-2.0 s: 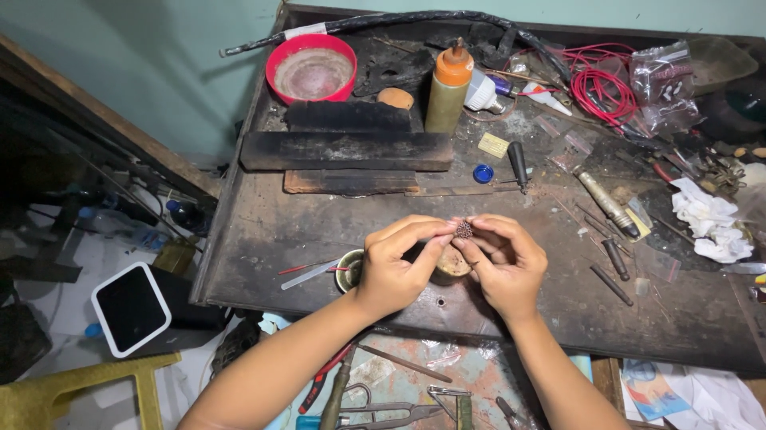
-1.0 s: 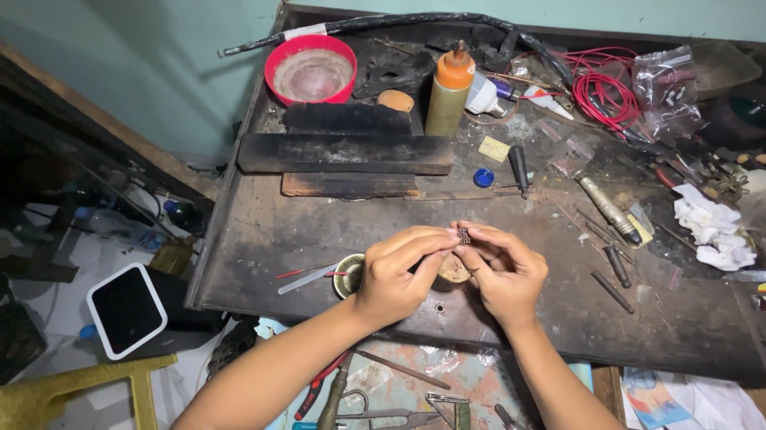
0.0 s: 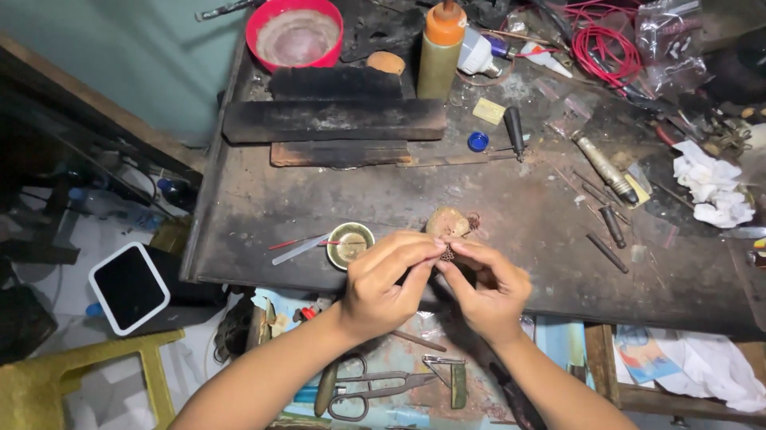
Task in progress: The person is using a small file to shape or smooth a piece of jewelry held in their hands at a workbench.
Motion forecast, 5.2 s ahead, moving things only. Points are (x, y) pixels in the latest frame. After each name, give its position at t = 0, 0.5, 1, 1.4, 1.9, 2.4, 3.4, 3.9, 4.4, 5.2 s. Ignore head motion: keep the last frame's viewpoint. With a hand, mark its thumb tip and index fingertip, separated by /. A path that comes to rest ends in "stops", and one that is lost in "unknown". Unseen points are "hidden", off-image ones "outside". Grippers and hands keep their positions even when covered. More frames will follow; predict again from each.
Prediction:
left hand: (434, 250)/(444, 252) (434, 253)/(444, 260) (436, 254)/(446, 262) (434, 254)/(443, 259) (439, 256)/(448, 267) (436, 257)/(447, 266) (436, 258)/(450, 269) (438, 260)/(450, 272) (436, 258)/(441, 260) (434, 255)/(438, 261)

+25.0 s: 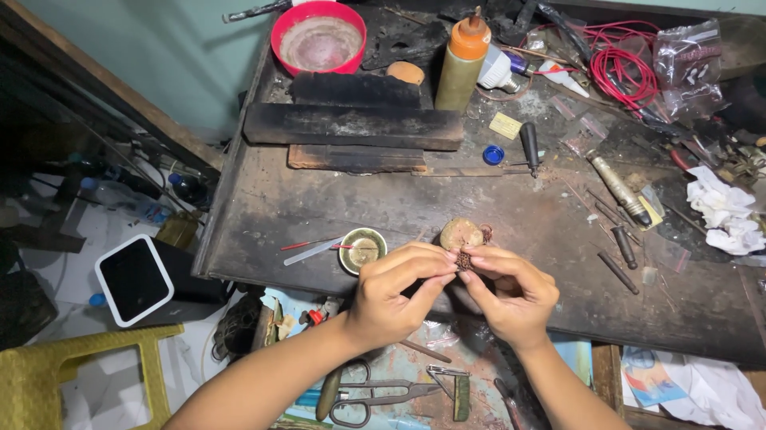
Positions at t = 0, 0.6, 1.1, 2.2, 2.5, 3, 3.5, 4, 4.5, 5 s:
small woven copper jewelry piece: (463, 262) (462, 261) (463, 266) (467, 265) (465, 263) (463, 263) (463, 265) (461, 265) (474, 237) (474, 208)
left hand: (452, 268)/(454, 272) (450, 268)/(452, 273) (435, 256)/(437, 256) (452, 266)/(454, 269) (452, 268)/(454, 270) (453, 272)/(453, 272) (452, 276)/(453, 274) (450, 271)/(450, 267) (420, 246)/(424, 242) (421, 245)/(426, 239)
right hand: (461, 270)/(474, 261) (458, 270)/(472, 264) (463, 279)/(480, 260) (461, 275)/(477, 258) (457, 273)/(471, 263) (461, 272)/(470, 264) (462, 275)/(470, 267) (459, 274)/(467, 262) (468, 253)/(485, 230) (469, 222)/(484, 200)

